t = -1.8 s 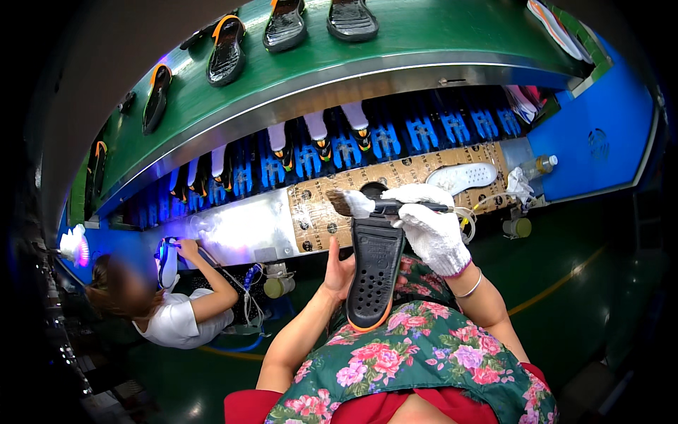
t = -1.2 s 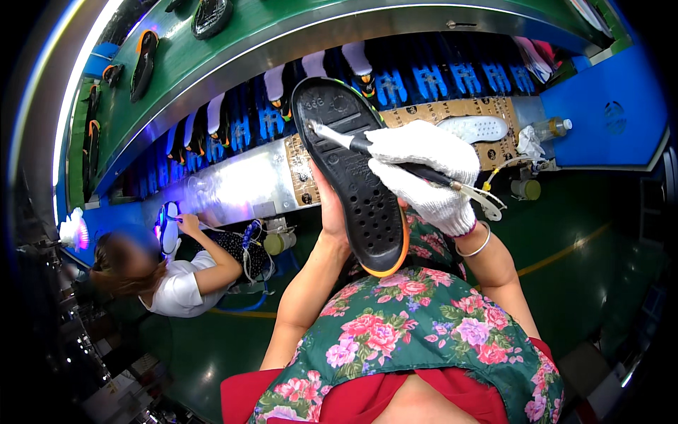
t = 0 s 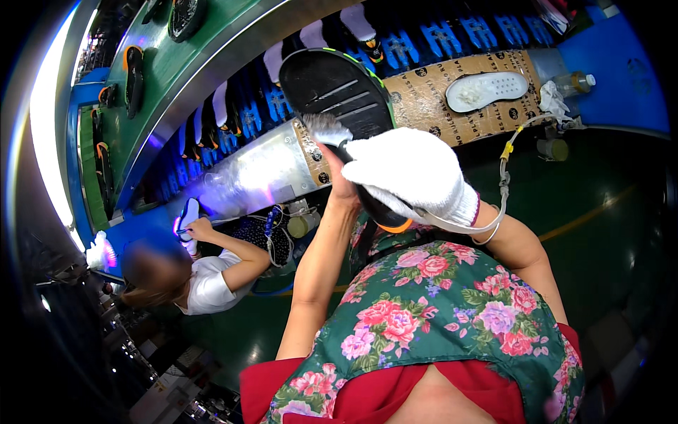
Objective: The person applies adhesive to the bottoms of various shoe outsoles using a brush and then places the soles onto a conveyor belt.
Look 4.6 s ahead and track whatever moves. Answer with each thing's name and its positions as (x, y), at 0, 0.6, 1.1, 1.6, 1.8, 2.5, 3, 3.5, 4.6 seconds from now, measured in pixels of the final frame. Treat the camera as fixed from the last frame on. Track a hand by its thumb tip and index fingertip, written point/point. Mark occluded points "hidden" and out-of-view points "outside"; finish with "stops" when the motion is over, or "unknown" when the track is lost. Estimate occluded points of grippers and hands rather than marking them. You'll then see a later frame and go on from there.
black outsole with orange and green trim: (347, 127) (321, 112) (292, 106) (288, 96) (283, 93) (337, 82) (386, 100) (406, 125) (408, 106)
glue brush with feed tube: (355, 156) (358, 152) (366, 155) (364, 175) (370, 159) (365, 167) (364, 179) (362, 177) (381, 171)
left hand: (308, 142)/(360, 116) (264, 132)/(361, 104) (251, 127)/(337, 83) (241, 124)/(327, 77) (236, 121)/(325, 74) (271, 65)/(358, 53) (346, 72)/(382, 80) (395, 93)/(401, 107) (358, 74)/(374, 68)
right hand: (375, 176)/(357, 163) (374, 178)/(357, 168) (379, 184)/(364, 169) (379, 190)/(367, 176) (382, 184)/(370, 171) (380, 187)/(365, 178) (380, 198)/(368, 191) (374, 192)/(364, 183) (390, 176)/(383, 161)

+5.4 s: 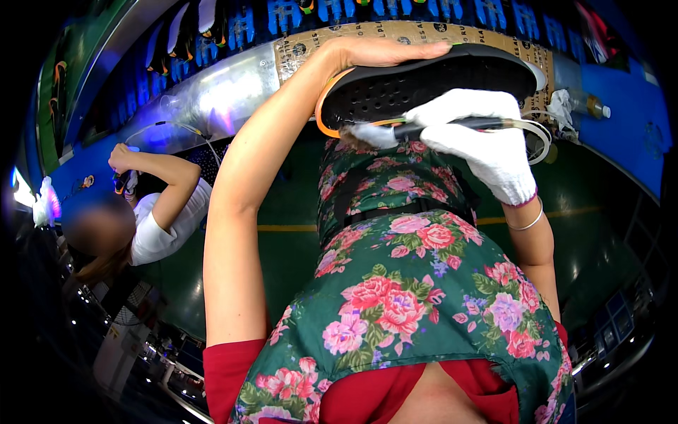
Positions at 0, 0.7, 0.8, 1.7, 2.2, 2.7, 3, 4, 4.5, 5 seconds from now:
black outsole with orange and green trim: (424, 87) (401, 71) (397, 78) (391, 63) (393, 54) (393, 55) (385, 33) (349, 3) outside outside
glue brush with feed tube: (413, 129) (450, 76) (444, 87) (471, 15) (453, 39) (457, 71) (445, 88) (430, 125) (411, 131) (433, 105)
left hand: (448, 51)/(431, 52) (384, 57)/(412, 58) (384, 70)/(404, 64) (346, 58)/(404, 43) (353, 59)/(409, 49) (344, 56)/(411, 40) (329, 46)/(409, 18) (327, 22)/outside (301, 12)/outside outside
right hand: (432, 134)/(424, 117) (455, 87)/(457, 73) (448, 96)/(449, 82) (471, 72)/(477, 31) (465, 87)/(472, 48) (468, 93)/(478, 68) (452, 119)/(466, 94) (427, 164)/(424, 143) (416, 175)/(408, 157) (432, 149)/(435, 129)

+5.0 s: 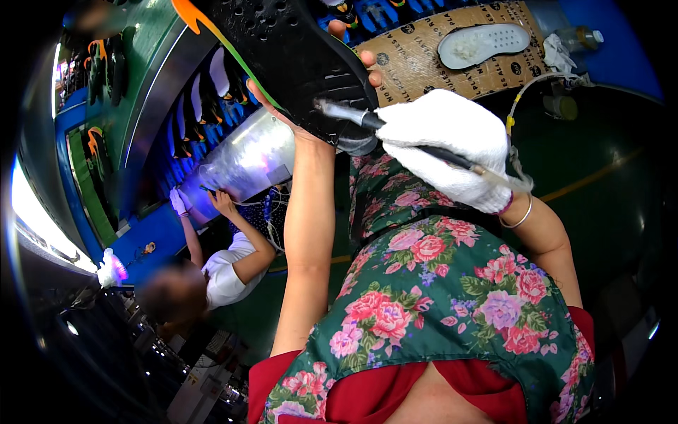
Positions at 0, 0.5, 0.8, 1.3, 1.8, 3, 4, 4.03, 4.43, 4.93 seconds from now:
black outsole with orange and green trim: (297, 53) (333, 44) (360, 52) (370, 51) (338, 50) (290, 72) (269, 112) (274, 108) (276, 119) (189, 193)
glue brush with feed tube: (379, 124) (371, 162) (374, 145) (369, 180) (371, 168) (462, 139) (452, 94) (454, 94) (447, 85) (426, 83)
left hand: (239, 87)/(307, 13) (244, 68)/(371, 8) (269, 52)/(369, 24) (284, 53)/(360, 27) (271, 57)/(353, 34) (248, 87)/(305, 45) (240, 158)/(301, 86) (239, 168)/(310, 88) (273, 178)/(278, 118) (200, 255)/(207, 155)
right hand: (396, 160)/(384, 145) (393, 188)/(373, 180) (395, 172)/(376, 163) (390, 189)/(377, 178) (389, 165)/(379, 147) (476, 140)/(467, 127) (469, 92)/(461, 82) (469, 91)/(461, 82) (462, 81)/(455, 76) (439, 77)/(430, 72)

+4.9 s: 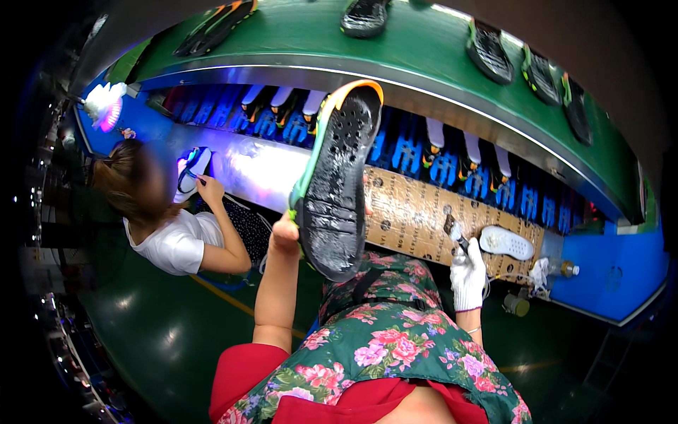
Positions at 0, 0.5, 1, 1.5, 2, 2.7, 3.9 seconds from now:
black outsole with orange and green trim: (337, 180) (306, 16) stops
glue brush with feed tube: (463, 243) (443, 242) (437, 239) (439, 241) (477, 229) (474, 236) (477, 208)
black outsole with orange and green trim: (225, 28) (225, 28) (225, 28) (215, 45) (331, 222) (433, 241) (421, 224)
left hand: (291, 231)/(349, 166) (258, 52)/(309, 46) (315, 24)/(272, 5) (211, 60)/(199, 68) (290, 163)/(306, 151) (402, 207)/(451, 236) (390, 196)/(431, 202)
right hand: (474, 244)/(470, 238) (452, 244)/(450, 238) (446, 242)/(445, 235) (448, 242)/(447, 235) (486, 236)/(487, 226) (472, 248)/(479, 235) (472, 234)/(479, 219)

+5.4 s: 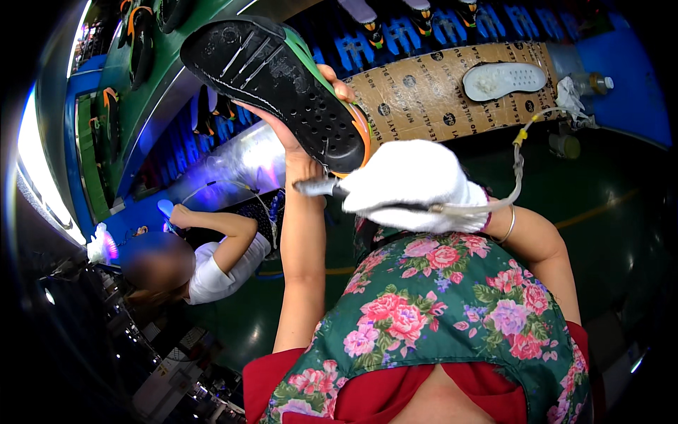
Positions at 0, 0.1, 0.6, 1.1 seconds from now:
glue brush with feed tube: (347, 190) (357, 151) (355, 165) (365, 192)
black outsole with orange and green trim: (284, 93) (278, 90) (301, 76) (351, 81)
left hand: (232, 111)/(303, 55) (229, 107)/(308, 52) (234, 93)/(331, 48) (313, 61)/(369, 61)
right hand: (371, 214)/(352, 205) (372, 182)/(353, 169) (370, 187)/(354, 183) (378, 204)/(368, 193)

